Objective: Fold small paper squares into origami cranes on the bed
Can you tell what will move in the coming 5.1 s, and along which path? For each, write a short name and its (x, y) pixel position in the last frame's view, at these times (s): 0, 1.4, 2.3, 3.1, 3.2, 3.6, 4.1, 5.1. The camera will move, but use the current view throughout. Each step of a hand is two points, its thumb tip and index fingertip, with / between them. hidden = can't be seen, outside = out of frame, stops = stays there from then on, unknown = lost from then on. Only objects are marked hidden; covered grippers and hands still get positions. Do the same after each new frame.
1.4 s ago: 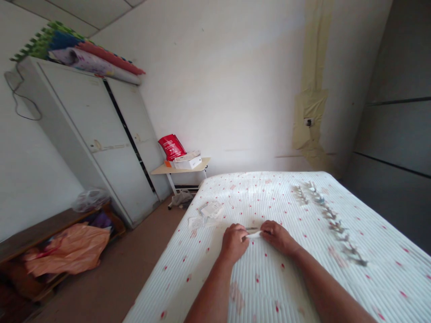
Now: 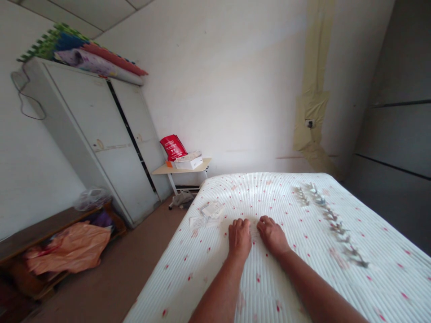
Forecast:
left hand: (247, 228)/(249, 228) (252, 235)/(249, 231) (247, 236)/(249, 231) (248, 236)/(248, 231) (248, 236)/(248, 231) (245, 236)/(248, 231) stops
right hand: (261, 227)/(260, 229) (261, 232)/(260, 230) (265, 231)/(260, 231) (265, 234)/(261, 230) (265, 234)/(261, 231) (267, 234)/(261, 230) (265, 230)/(261, 231) (269, 233)/(261, 230)

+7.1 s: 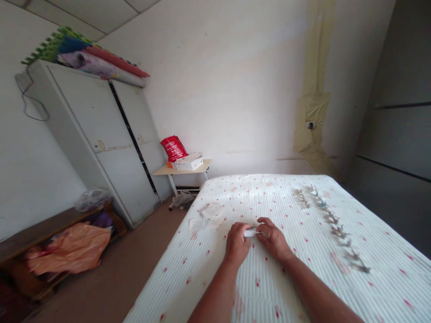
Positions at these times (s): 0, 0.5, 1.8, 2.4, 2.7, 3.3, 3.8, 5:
left hand: (244, 239)/(251, 229) (246, 234)/(250, 229) (249, 237)/(253, 242) (251, 236)/(252, 237) (253, 235)/(251, 228) (252, 237)/(254, 238) (252, 237)/(254, 239) (249, 241)/(255, 237)

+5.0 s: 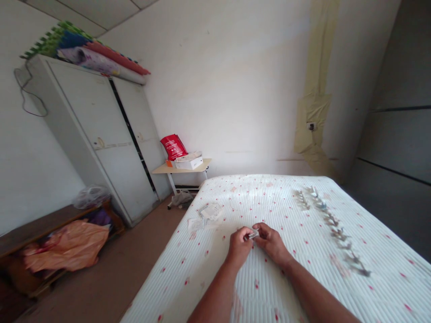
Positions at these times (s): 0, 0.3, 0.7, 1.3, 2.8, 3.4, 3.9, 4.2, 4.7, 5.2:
small white paper square: (254, 234) (253, 233) (252, 233) (253, 235) (256, 242) (256, 241) (255, 240) (254, 241) (253, 242) (249, 244)
left hand: (248, 242)/(254, 238) (248, 241)/(253, 237) (250, 241)/(252, 229) (252, 246)/(254, 227) (253, 249)/(254, 245) (254, 249)/(253, 243) (255, 247)/(256, 251) (254, 251)/(259, 250) (252, 259)/(259, 257) (251, 259)/(258, 254)
right hand: (256, 237)/(254, 232) (256, 237)/(253, 231) (255, 236)/(253, 233) (261, 241)/(256, 236) (267, 244)/(262, 243) (266, 242)/(259, 240) (260, 239)/(254, 240) (260, 239)/(254, 240) (256, 242)/(254, 241) (256, 245)/(255, 241)

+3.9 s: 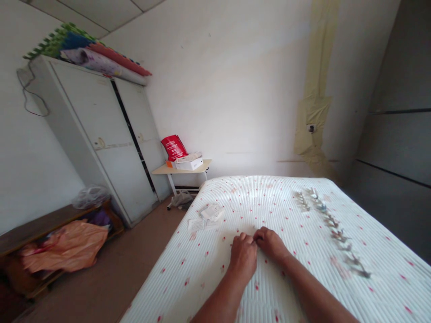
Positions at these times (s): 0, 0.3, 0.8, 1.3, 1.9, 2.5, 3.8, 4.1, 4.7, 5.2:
left hand: (255, 248)/(256, 252) (254, 252)/(259, 251) (253, 260)/(259, 258) (251, 260)/(258, 255) (251, 260)/(258, 254) (253, 259)/(259, 257) (253, 259)/(259, 256) (253, 259)/(260, 255) (253, 257)/(259, 256) (253, 255)/(253, 258)

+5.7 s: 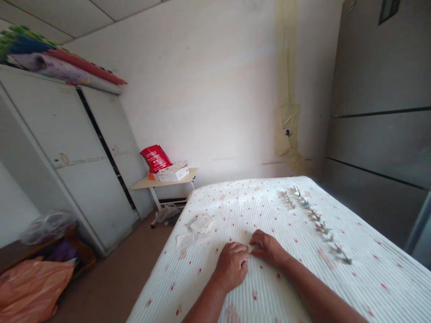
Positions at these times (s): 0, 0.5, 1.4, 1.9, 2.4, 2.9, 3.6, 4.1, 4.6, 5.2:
left hand: (245, 263)/(253, 262) (245, 262)/(253, 261) (244, 262)/(253, 258) (244, 263)/(253, 258) (244, 263)/(253, 259) (245, 263)/(253, 258) (243, 261)/(250, 256) (241, 250)/(237, 240) (242, 251)/(240, 242) (241, 251)/(241, 241)
right hand: (256, 251)/(250, 248) (259, 247)/(252, 246) (256, 242)/(252, 245) (256, 238)/(254, 242) (255, 240)/(253, 243) (256, 246)/(250, 246) (255, 242)/(251, 244) (248, 246)/(245, 242) stops

